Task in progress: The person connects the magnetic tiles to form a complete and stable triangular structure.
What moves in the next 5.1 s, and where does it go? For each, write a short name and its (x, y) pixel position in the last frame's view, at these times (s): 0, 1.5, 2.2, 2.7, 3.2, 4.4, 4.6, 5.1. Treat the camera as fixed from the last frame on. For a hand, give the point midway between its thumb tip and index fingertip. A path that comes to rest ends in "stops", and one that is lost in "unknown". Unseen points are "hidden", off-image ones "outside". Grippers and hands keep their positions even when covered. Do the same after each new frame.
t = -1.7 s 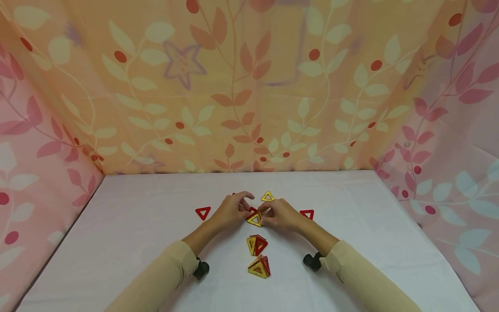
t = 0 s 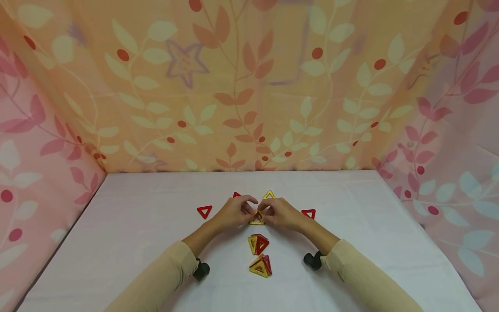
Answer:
red triangular magnetic tile: hidden hidden (293, 219) (292, 218) (287, 217) (273, 217) stops
right hand: (259, 217) (268, 211) (293, 216) (290, 220) (285, 219) (271, 218) stops

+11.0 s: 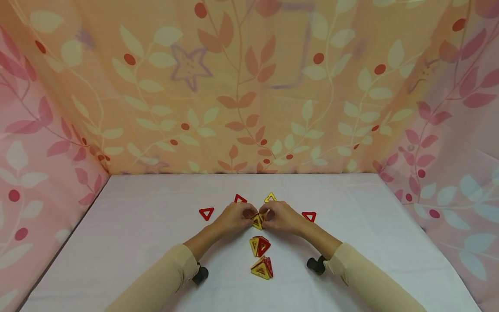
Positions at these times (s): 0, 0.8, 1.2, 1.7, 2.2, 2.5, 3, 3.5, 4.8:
red triangular magnetic tile: (240, 200) (240, 200) (240, 200) (241, 200) (243, 202) (245, 203) (248, 205) stops
yellow triangular magnetic tile: (271, 198) (270, 198) (270, 199) (268, 199) (266, 202) (265, 203) (265, 203) (262, 204) (258, 205)
left hand: (255, 220) (242, 200) (234, 195) (238, 197) (240, 199) (242, 200) (245, 201) stops
right hand: (259, 222) (270, 200) (270, 197) (268, 198) (264, 202) (263, 203) (263, 203) (260, 204) (255, 205)

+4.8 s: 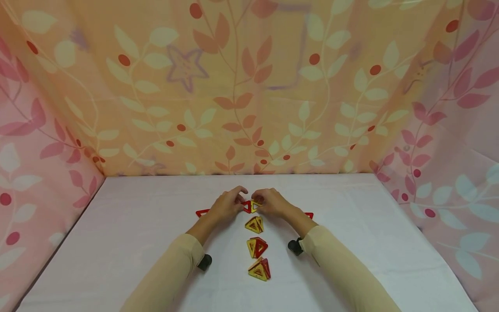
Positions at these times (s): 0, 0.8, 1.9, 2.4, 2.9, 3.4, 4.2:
right hand: (252, 206) (253, 206) (253, 206) (253, 206) (260, 203) (283, 206) (310, 216)

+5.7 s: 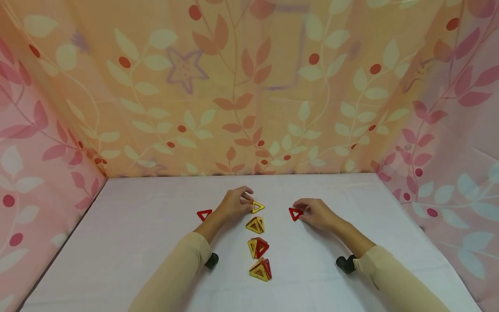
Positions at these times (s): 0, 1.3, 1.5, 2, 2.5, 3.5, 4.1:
red triangular magnetic tile: (296, 213) (275, 212) (273, 211) (268, 209) (269, 206) (266, 201) (263, 199)
right hand: (296, 214) (275, 213) (273, 212) (269, 209) (269, 207) (267, 201) (264, 198)

